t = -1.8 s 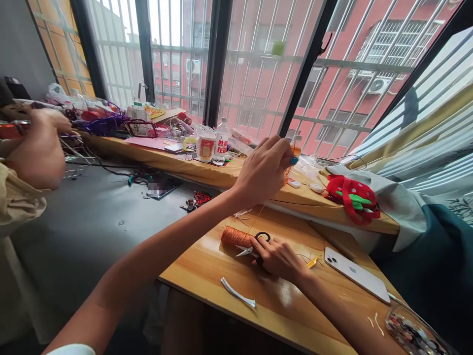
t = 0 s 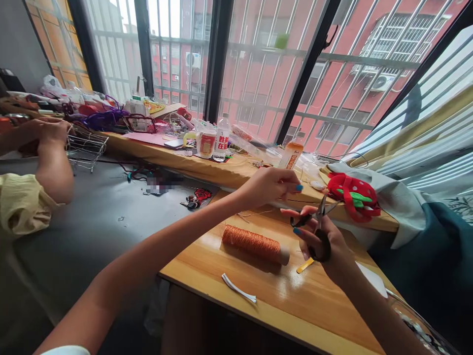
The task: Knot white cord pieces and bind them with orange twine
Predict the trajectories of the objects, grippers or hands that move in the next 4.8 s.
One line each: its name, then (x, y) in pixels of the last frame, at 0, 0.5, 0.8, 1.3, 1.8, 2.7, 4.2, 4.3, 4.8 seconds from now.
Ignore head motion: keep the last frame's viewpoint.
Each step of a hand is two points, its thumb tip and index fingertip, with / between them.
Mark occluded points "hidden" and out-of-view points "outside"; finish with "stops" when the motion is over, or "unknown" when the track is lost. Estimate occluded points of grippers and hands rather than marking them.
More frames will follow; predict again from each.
black-handled scissors: (316, 225) (325, 199) (319, 202) (314, 218) (293, 239) (261, 244) (245, 228) stops
orange twine spool: (255, 245) (255, 245) (255, 245) (255, 245) (255, 245) (238, 243) (229, 230) stops
left hand: (298, 187)/(296, 193) (299, 187)/(298, 192) (304, 196)/(303, 200) (264, 219)/(271, 224) (237, 253)/(236, 257) (246, 200)/(247, 204) (243, 142)/(245, 147) (244, 141)/(247, 145) (240, 132)/(241, 137)
right hand: (295, 228)/(301, 216) (311, 198)/(317, 192) (305, 203)/(313, 195) (316, 220)/(314, 211) (288, 242)/(282, 224) (256, 260)/(251, 231) (237, 247)/(247, 230) (234, 247)/(243, 230) (244, 228)/(240, 226)

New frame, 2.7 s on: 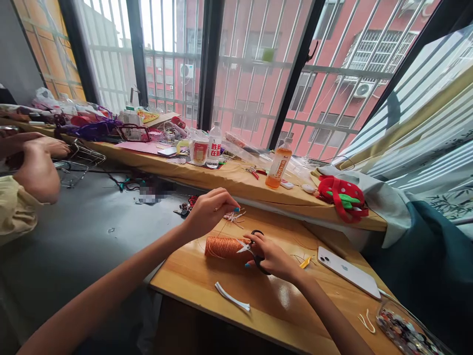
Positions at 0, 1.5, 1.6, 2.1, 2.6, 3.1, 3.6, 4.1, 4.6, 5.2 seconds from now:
black-handled scissors: (253, 249) (237, 234) (234, 236) (235, 233) (272, 213) (292, 211) (312, 218) (242, 224) (233, 241) (241, 248)
orange twine spool: (231, 249) (221, 237) (221, 237) (220, 235) (229, 235) (229, 235) (229, 235) (218, 227) (211, 247) (215, 250)
left hand: (234, 205)/(236, 209) (227, 151)/(230, 155) (228, 149)/(231, 153) (223, 142)/(225, 146) (264, 201)/(263, 204) (247, 210)/(250, 210) (208, 231)/(210, 234) (209, 226)/(207, 230) (211, 217)/(210, 220) (221, 202)/(221, 204)
right hand: (249, 266)/(244, 237) (229, 253)/(239, 236) (226, 253)/(236, 236) (236, 234)/(233, 232) (257, 217)/(260, 206) (294, 217)/(291, 209) (317, 220)/(316, 217) (237, 235)/(235, 218) (230, 255)/(224, 232) (241, 262)/(237, 240)

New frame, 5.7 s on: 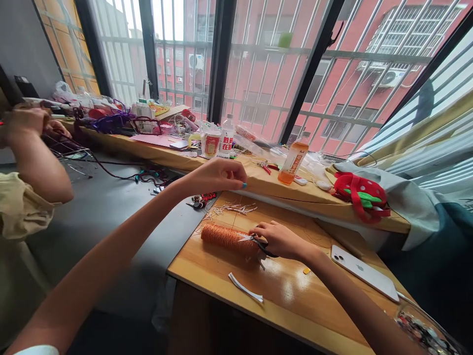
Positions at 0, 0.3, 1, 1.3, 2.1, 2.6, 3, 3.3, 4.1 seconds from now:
black-handled scissors: (257, 241) (252, 243) (244, 245) (244, 245) (287, 215) (303, 207) (314, 205) (311, 214) (253, 248)
left hand: (241, 185)/(241, 187) (245, 186)/(245, 188) (247, 183)/(247, 185) (247, 181)/(248, 184) (247, 184)/(248, 187) (277, 201)/(277, 203) (232, 244)/(224, 240) (225, 257)/(217, 255) (230, 241)/(224, 248)
right hand: (258, 244)/(249, 237) (251, 249)/(249, 238) (251, 240)/(249, 240) (250, 237)/(250, 241) (269, 221)/(273, 209) (283, 210)/(294, 204) (311, 207)/(310, 201) (309, 219)/(307, 214) (251, 258)/(242, 236)

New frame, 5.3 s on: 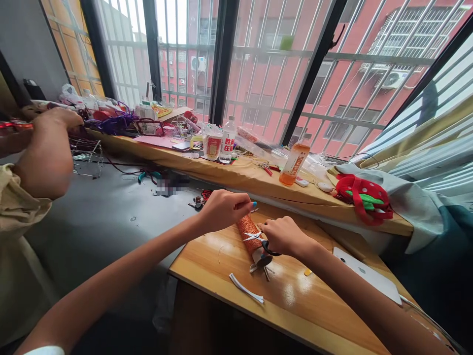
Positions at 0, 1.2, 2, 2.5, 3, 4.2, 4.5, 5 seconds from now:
black-handled scissors: (263, 241) (262, 238) (288, 211) (311, 212) (329, 210) (285, 255) (284, 252) (288, 256)
orange twine spool: (252, 237) (254, 235) (256, 237) (256, 237) (274, 246) (253, 243) (255, 241) (265, 240)
left hand: (252, 205)/(246, 211) (256, 181)/(251, 191) (260, 199)/(255, 207) (254, 218)/(265, 219) (256, 248)/(258, 235) (262, 249)/(262, 245) (258, 240)/(263, 247) (274, 244)/(276, 245)
right hand: (269, 241)/(261, 232) (268, 236)/(269, 236) (275, 222)/(278, 210) (307, 217)/(306, 215) (334, 217)/(331, 212) (273, 253)/(273, 241) (274, 245)/(274, 237) (281, 265)/(276, 242)

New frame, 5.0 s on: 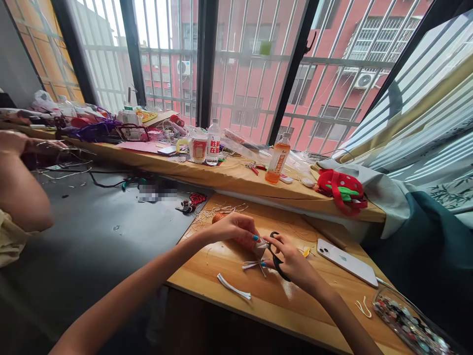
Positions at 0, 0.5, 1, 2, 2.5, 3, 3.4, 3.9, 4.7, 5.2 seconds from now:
black-handled scissors: (272, 250) (271, 247) (276, 238) (257, 236) (292, 215) (296, 207) (322, 223) (329, 238) (315, 259) (238, 257)
orange twine spool: (240, 235) (253, 241) (239, 233) (245, 218) (247, 224) (255, 225) (247, 185) (237, 168) stops
bundle of white cord pieces: (234, 288) (234, 288) (234, 288) (234, 288) (234, 288) (234, 288) (234, 288) (234, 288) (251, 237) (242, 229)
twine-bound white cord piece: (253, 264) (253, 264) (253, 264) (253, 264) (253, 264) (253, 264) (253, 264) (253, 264) (248, 234) (245, 221)
left hand: (255, 239)/(258, 240) (255, 228)/(250, 226) (263, 208)/(257, 208) (256, 183)/(250, 185) (284, 207)/(279, 207) (243, 230)/(249, 215) (239, 191)/(242, 176) (250, 192)/(251, 179) (252, 233)/(251, 220) (236, 205)/(235, 198)
right hand: (266, 259)/(261, 238) (262, 247)/(259, 232) (269, 249)/(264, 227) (262, 235)/(262, 239) (275, 217)/(282, 214) (293, 211)/(293, 207) (330, 229)/(321, 219) (332, 245)/(325, 233) (319, 271)/(312, 250) (253, 249)/(244, 247)

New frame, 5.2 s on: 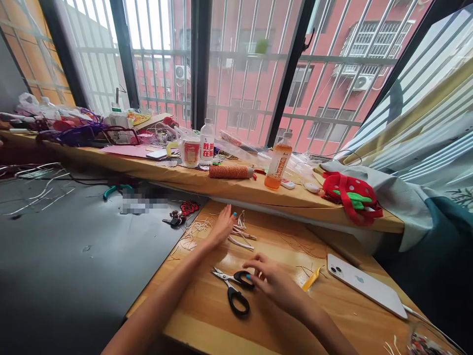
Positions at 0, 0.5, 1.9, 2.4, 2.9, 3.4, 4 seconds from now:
black-handled scissors: (234, 286) (228, 280) (228, 280) (228, 280) (205, 240) (200, 242) (200, 242)
bundle of white cord pieces: (239, 244) hidden (245, 233) (245, 233) (247, 238) hidden hidden
twine-bound white cord piece: (243, 234) hidden (245, 228) (245, 228) (247, 234) (238, 239) (253, 239)
left hand: (233, 216)/(231, 207) (217, 219)/(216, 211) (162, 217)/(169, 208) (195, 251)/(202, 231) (211, 250)/(213, 235) (235, 236)/(234, 236) (254, 245)/(252, 253)
right hand: (252, 275)/(241, 271) (230, 230)/(229, 219) (189, 254)/(174, 249) (254, 234)/(249, 222) (258, 244)/(252, 237) (278, 235)/(272, 233) (272, 237)/(271, 232)

